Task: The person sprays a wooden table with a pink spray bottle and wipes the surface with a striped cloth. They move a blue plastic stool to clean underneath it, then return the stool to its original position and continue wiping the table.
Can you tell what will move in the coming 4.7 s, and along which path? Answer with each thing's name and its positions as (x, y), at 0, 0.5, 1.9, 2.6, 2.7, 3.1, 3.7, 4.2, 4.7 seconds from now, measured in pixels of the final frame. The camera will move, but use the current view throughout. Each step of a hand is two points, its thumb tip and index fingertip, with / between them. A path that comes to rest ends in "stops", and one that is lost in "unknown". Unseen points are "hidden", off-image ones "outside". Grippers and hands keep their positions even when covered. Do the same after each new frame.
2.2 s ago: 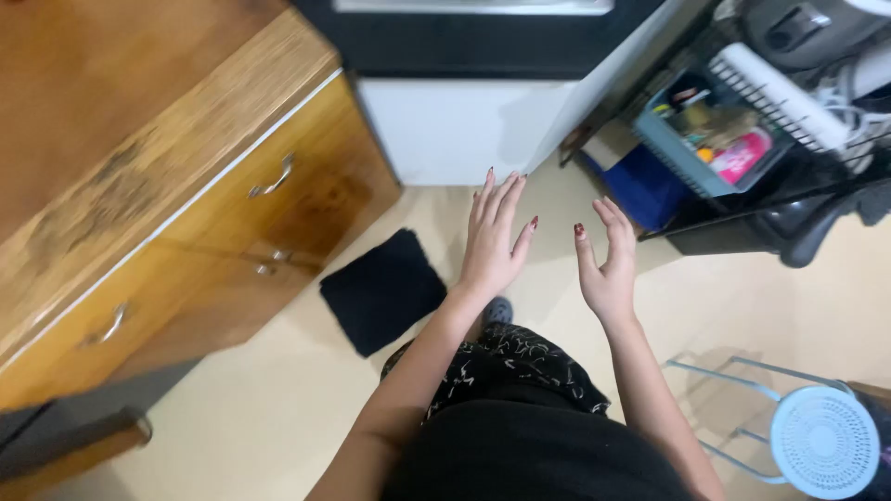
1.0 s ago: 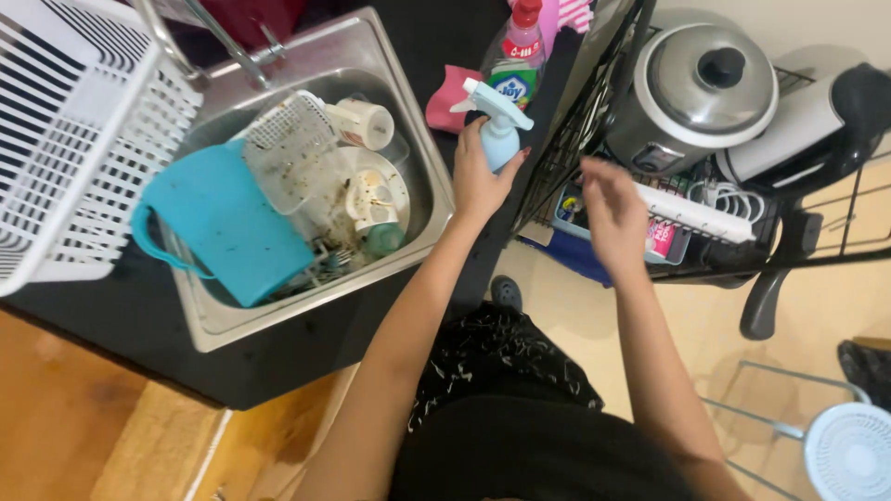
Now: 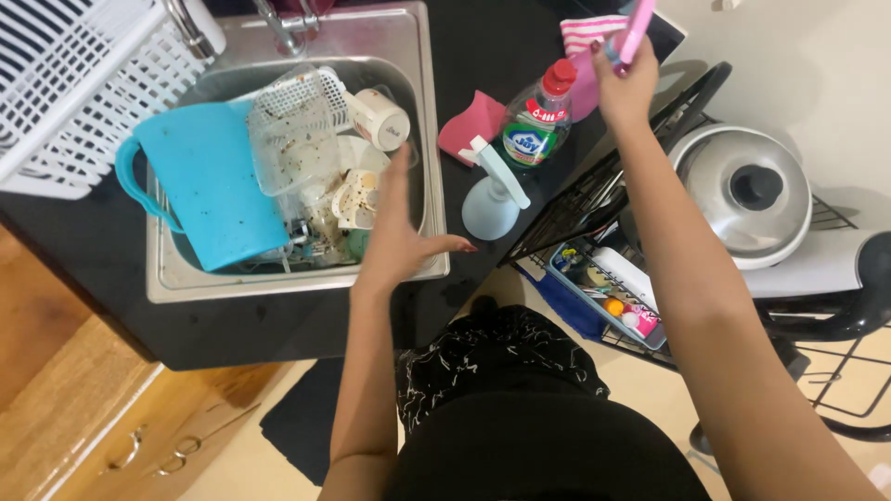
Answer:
pink spray bottle: (599, 70) (780, 344) (558, 350) (653, 469) outside outside outside outside outside
pink and white striped cloth: (588, 35) (588, 35) (578, 53) (759, 215) (834, 329) outside outside outside outside
left hand: (471, 252)/(403, 143) (644, 333)/(655, 256) (578, 318)/(581, 299) (639, 402)/(647, 372) (649, 425)/(661, 385) outside/(683, 484) outside outside outside
right hand: (595, 48)/(611, 42) (707, 194)/(737, 158) (547, 118)/(554, 97) (809, 239)/(820, 231) outside outside outside outside outside

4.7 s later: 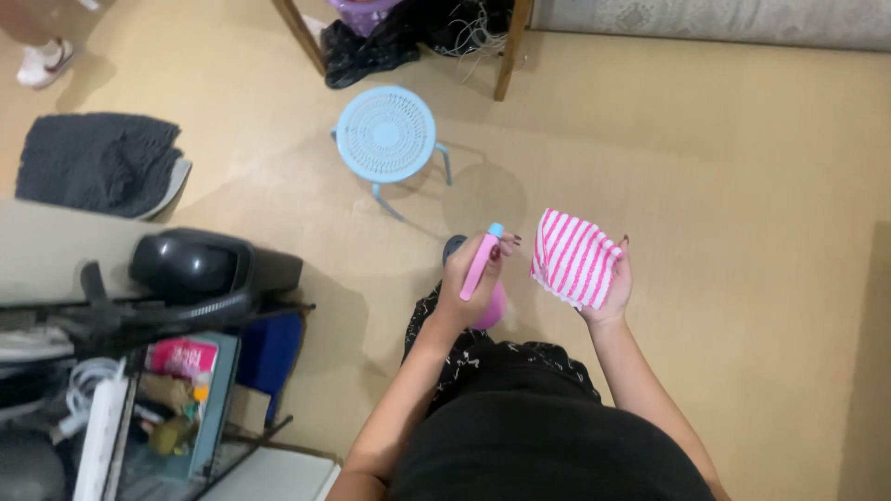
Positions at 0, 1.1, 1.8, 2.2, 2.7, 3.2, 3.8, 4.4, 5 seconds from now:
pink spray bottle: (486, 289) (522, 98) (532, 47) outside outside outside outside outside outside
pink and white striped cloth: (574, 259) (632, 88) (646, 41) (593, 14) (546, 21) (536, 50) (546, 44) (554, 68) (550, 50)
left hand: (500, 253)/(508, 244) (510, 24)/(522, 56) outside/(535, 11) outside outside outside outside outside outside
right hand: (628, 241)/(583, 227) (669, 83)/(646, 68) (681, 26)/(657, 18) (601, 12)/(594, 8) (529, 49)/(516, 27) (529, 70)/(508, 55) (544, 60)/(519, 47) (561, 91)/(533, 82) (541, 72)/(523, 49)

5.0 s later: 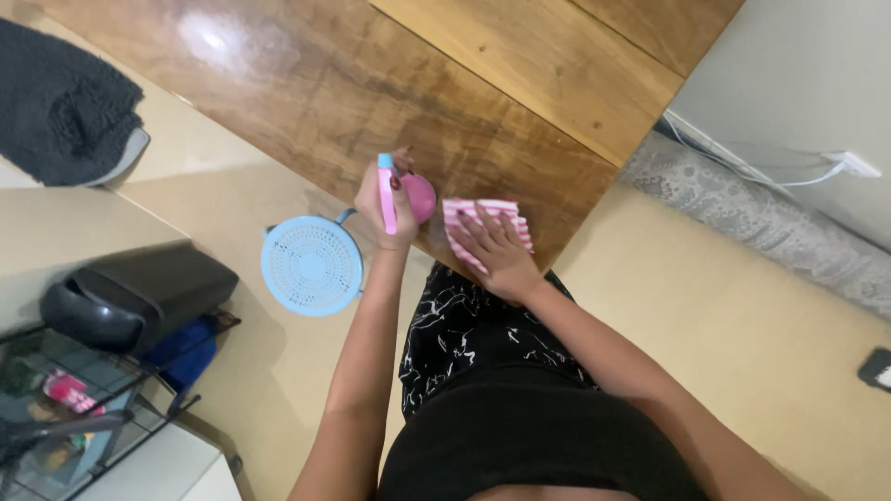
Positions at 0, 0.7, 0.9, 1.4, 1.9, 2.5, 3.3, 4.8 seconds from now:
pink spray bottle: (408, 198) (486, 162) (496, 155) (530, 137) (551, 135) (551, 134) (528, 237) (436, 364)
pink and white striped cloth: (486, 231) (599, 161) (626, 88) (659, 43) (687, 28) outside (630, 56) (478, 275)
left hand: (395, 181)/(403, 166) (494, 146)/(496, 135) (504, 139)/(501, 131) (529, 122)/(515, 115) (540, 118)/(527, 114) (539, 119)/(526, 116) (479, 191)/(497, 198) (384, 362)/(404, 341)
right hand: (466, 252)/(455, 218) (562, 187)/(563, 144) (588, 105)/(606, 67) (622, 74)/(618, 35) (655, 69)/(642, 34) (701, 20)/outside (602, 100)/(591, 59) (500, 307)/(466, 306)

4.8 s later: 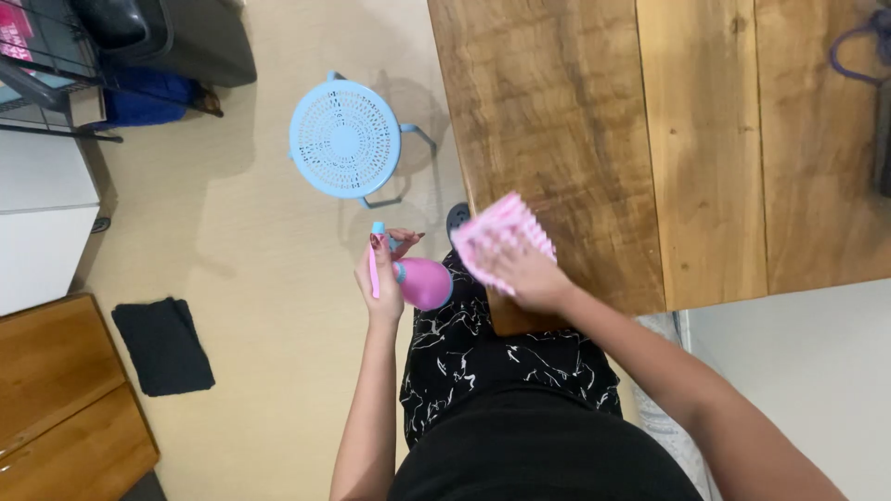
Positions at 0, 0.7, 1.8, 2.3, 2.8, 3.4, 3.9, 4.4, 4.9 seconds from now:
pink spray bottle: (416, 281) (419, 269) (425, 265) (423, 266) (427, 278) (436, 282) (488, 276) (536, 260) (536, 263)
pink and white striped cloth: (504, 241) (500, 189) (606, 114) (506, 279) (504, 214) (609, 175) (655, 250) (684, 203) (663, 172)
left hand: (376, 240)/(403, 237) (388, 228)/(413, 228) (391, 233)/(417, 228) (392, 247)/(410, 233) (387, 258)/(410, 246) (394, 264)/(417, 253) (455, 254)/(474, 235) (526, 225)/(539, 216) (529, 230)/(541, 221)
right hand: (496, 282)/(470, 256) (486, 229)/(466, 200) (567, 158)/(566, 119) (514, 313)/(486, 294) (489, 253)/(470, 221) (572, 202)/(574, 164) (634, 282)/(624, 248) (757, 186)/(779, 160) (628, 174)/(665, 128)

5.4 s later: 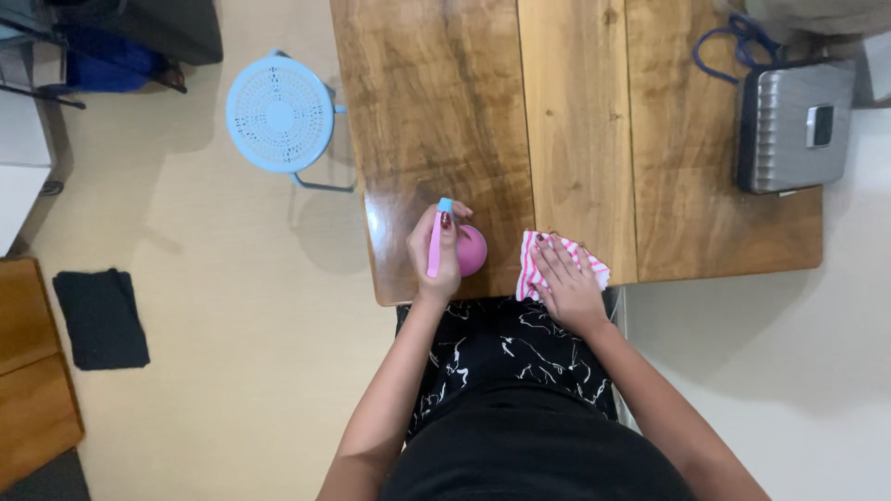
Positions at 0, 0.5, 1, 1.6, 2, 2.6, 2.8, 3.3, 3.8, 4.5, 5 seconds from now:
pink spray bottle: (462, 248) (476, 222) (489, 213) (479, 182) (464, 160) (448, 166) (449, 166) (441, 178) (445, 192) (470, 185) (473, 184)
pink and white striped cloth: (560, 267) (567, 252) (577, 208) (569, 197) (560, 180) (519, 41) (516, 19) (512, 226) (471, 87) (583, 108) (595, 136)
left hand: (449, 218)/(463, 212) (518, 188)/(513, 183) (520, 144)/(514, 164) (485, 141)/(496, 141) (454, 138)/(463, 136) (456, 162)/(450, 166) (461, 164)/(453, 170) (450, 175)/(446, 179) (454, 188)/(448, 192) (476, 183)/(469, 187) (472, 173)/(467, 184)
right hand: (533, 284)/(534, 245) (542, 265)/(545, 227) (550, 219)/(561, 179) (544, 209)/(556, 170) (533, 196)/(540, 154) (497, 51)/(500, 13) (493, 23)/outside (500, 254)/(477, 221) (449, 105)/(443, 71) (565, 119)/(566, 86) (573, 149)/(588, 109)

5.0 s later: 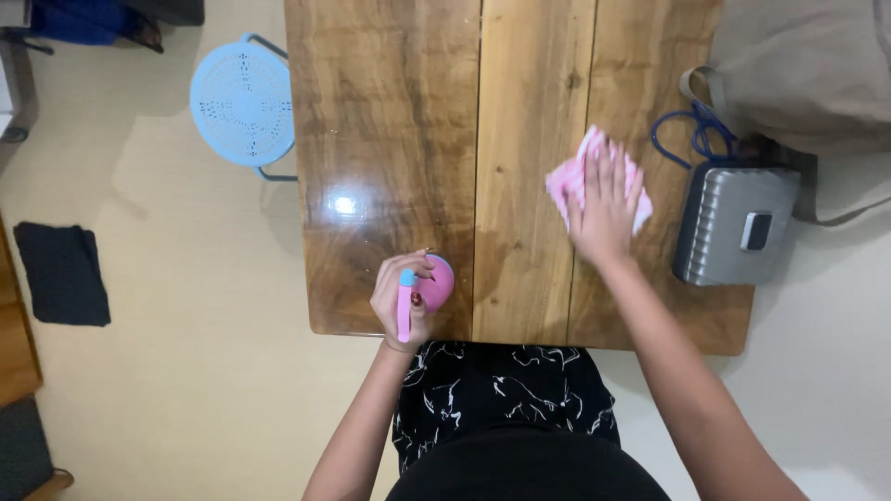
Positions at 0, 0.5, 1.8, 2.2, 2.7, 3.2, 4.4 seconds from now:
pink spray bottle: (427, 287) (442, 292) (419, 283) (391, 293) (400, 295) (396, 319) (409, 361)
pink and white striped cloth: (597, 184) (643, 194) (480, 54) (525, 123) (443, 126) (556, 233) (548, 275)
left hand: (421, 290)/(426, 272) (437, 297)/(441, 279) (404, 294)/(419, 275) (364, 304)/(383, 282) (361, 302)/(386, 283) (354, 314)/(381, 295) (361, 354)/(382, 330)
right hand: (570, 195)/(595, 149) (614, 190)/(659, 155) (451, 58)/(468, 9) (501, 131)/(509, 89) (417, 147)/(423, 96) (538, 248)/(541, 211) (555, 265)/(547, 255)

